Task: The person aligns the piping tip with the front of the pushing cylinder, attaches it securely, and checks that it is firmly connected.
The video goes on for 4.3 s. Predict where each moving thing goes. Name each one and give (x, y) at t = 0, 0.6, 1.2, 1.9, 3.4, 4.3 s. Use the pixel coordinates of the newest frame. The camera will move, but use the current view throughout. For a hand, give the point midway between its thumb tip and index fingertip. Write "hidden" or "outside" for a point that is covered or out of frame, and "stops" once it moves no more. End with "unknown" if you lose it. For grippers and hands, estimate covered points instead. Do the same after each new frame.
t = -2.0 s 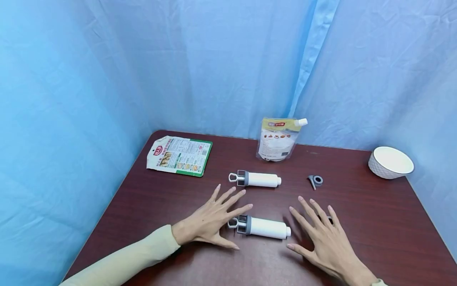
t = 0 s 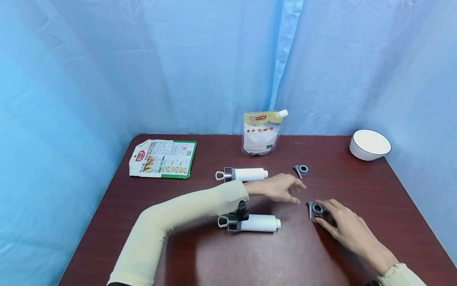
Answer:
long gray piping tip: (310, 210) (310, 210) (311, 210) (307, 213) (306, 201) (303, 205)
gray coupler ring: (318, 209) (319, 215) (322, 213) (326, 213) (315, 205) (299, 202)
left hand: (304, 195) (313, 197) (314, 201) (311, 204) (305, 198) (297, 203)
right hand: (316, 209) (320, 215) (325, 214) (328, 212) (318, 205) (301, 202)

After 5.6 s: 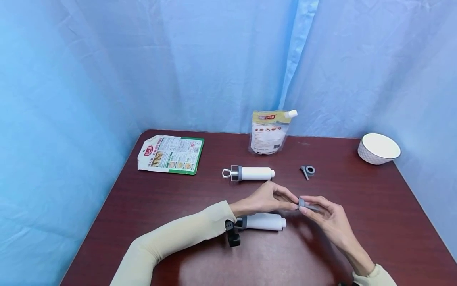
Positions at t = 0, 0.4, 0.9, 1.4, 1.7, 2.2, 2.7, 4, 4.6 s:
long gray piping tip: (310, 207) (309, 207) (310, 209) (312, 213) (312, 215) (311, 217) (305, 218) (301, 218) (300, 220)
gray coupler ring: (302, 203) (299, 204) (300, 207) (302, 211) (302, 212) (301, 215) (294, 217) (291, 217) (290, 219)
left hand: (300, 205) (292, 206) (276, 215) (260, 219) (258, 219) (257, 217) (259, 214) (262, 216) (262, 217)
right hand: (304, 203) (304, 203) (303, 206) (304, 210) (305, 212) (304, 214) (298, 216) (295, 217) (294, 219)

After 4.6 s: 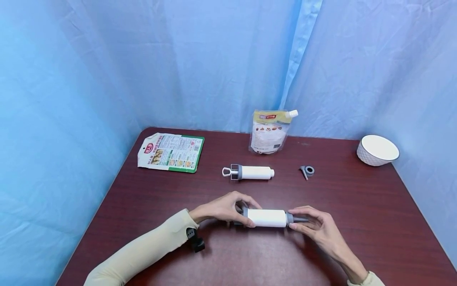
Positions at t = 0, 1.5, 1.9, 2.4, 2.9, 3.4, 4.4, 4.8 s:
right hand: (293, 218) (290, 213) (290, 212) (289, 215) (289, 210) (291, 214) (288, 211) (286, 211)

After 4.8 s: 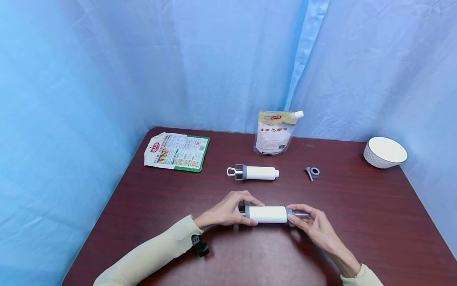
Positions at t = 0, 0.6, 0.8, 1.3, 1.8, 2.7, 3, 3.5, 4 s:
long gray piping tip: (300, 214) (297, 218) (295, 221) stops
left hand: (264, 214) (261, 216) (260, 218) (259, 212) (262, 212) (282, 194) (298, 186) (311, 174) (310, 166)
right hand: (290, 211) (287, 217) (285, 220) (282, 219) (286, 219) (303, 208) (308, 203) (322, 184) (322, 173)

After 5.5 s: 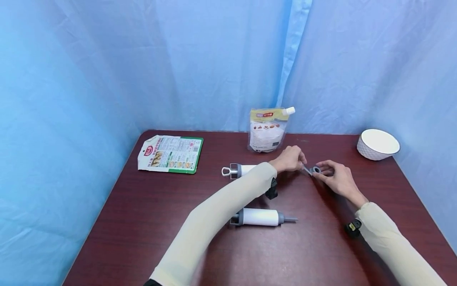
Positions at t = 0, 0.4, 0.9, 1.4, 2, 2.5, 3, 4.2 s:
long gray piping tip: (307, 170) (307, 166) (302, 162) (295, 164) (289, 174) (285, 178) (284, 181) (289, 186)
gray coupler ring: (316, 171) (317, 173) (315, 176) (309, 179) (300, 180) (293, 182) (290, 182) (281, 184)
left hand: (306, 165) (306, 162) (301, 159) (292, 161) (287, 170) (284, 175) (283, 179) (282, 183)
right hand: (317, 169) (319, 171) (319, 176) (313, 179) (304, 180) (297, 182) (294, 181) (285, 184)

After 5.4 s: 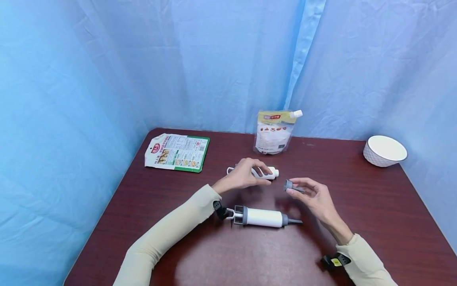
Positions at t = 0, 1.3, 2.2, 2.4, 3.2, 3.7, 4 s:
white piping cylinder with gray plunger: (255, 172) (255, 172) (257, 179) (258, 181) (257, 186) stops
left hand: (274, 178) (259, 173) (261, 180) (261, 180) (260, 186) stops

